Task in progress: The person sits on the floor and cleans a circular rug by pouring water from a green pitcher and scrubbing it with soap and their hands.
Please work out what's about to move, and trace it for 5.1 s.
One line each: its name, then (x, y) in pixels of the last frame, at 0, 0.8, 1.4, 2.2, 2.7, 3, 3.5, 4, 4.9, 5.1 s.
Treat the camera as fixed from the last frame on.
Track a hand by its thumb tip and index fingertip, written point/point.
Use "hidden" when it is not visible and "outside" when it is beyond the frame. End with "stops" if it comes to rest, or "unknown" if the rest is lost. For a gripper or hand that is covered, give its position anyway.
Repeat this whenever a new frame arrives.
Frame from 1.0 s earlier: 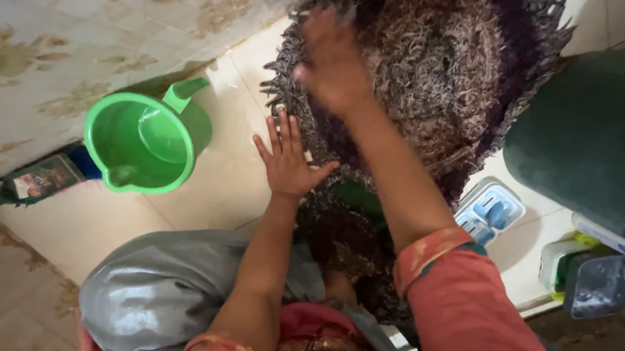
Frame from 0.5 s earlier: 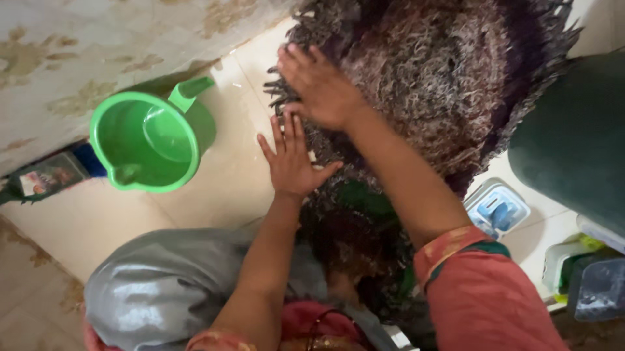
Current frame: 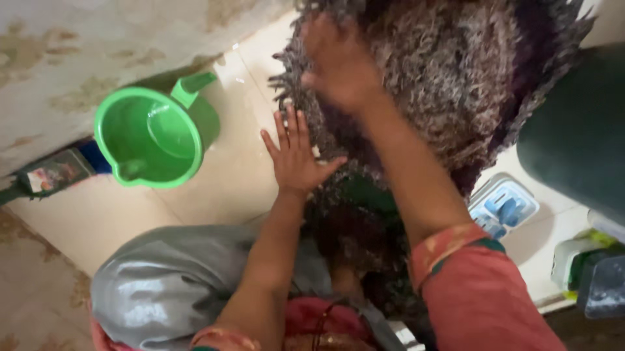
round purple and brown shaggy rug: (435, 60) (435, 60) (435, 60) (428, 101) (458, 139) (463, 149) (420, 180) (393, 154) (363, 186) (363, 186)
left hand: (345, 159)/(296, 112) (345, 158)/(297, 109) (346, 158)/(298, 107) (330, 165)/(320, 130) (327, 127)/(328, 124) (312, 126)/(313, 121) (254, 116)/(254, 97) (330, 192)/(310, 133) (342, 205)/(332, 135) (341, 205)/(332, 136)
right hand: (303, 89)/(303, 38) (313, 75)/(322, 27) (308, 74)/(324, 27) (401, 199)/(404, 183) (428, 188)/(440, 175) (461, 190)/(459, 177) (364, 229)/(349, 214) (380, 216)/(385, 199) (411, 136)/(459, 110) (357, 160)/(393, 123)

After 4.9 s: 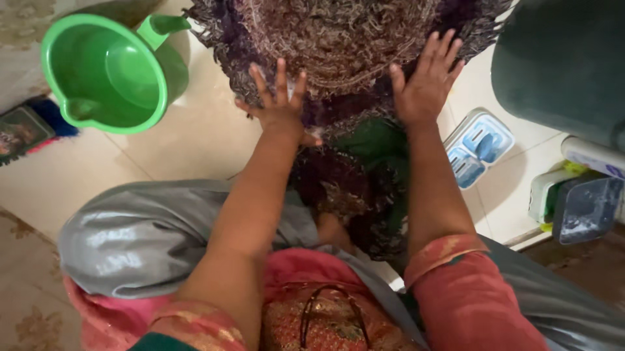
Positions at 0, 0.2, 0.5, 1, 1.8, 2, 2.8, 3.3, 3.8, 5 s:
right hand: (383, 63)/(429, 31) (330, 95)/(364, 51) (371, 71)/(409, 35) (336, 85)/(370, 43) (397, 72)/(444, 46) (333, 91)/(368, 52) (314, 99)/(334, 55) (324, 88)/(357, 48) (369, 64)/(416, 37) (398, 43)/(447, 18)

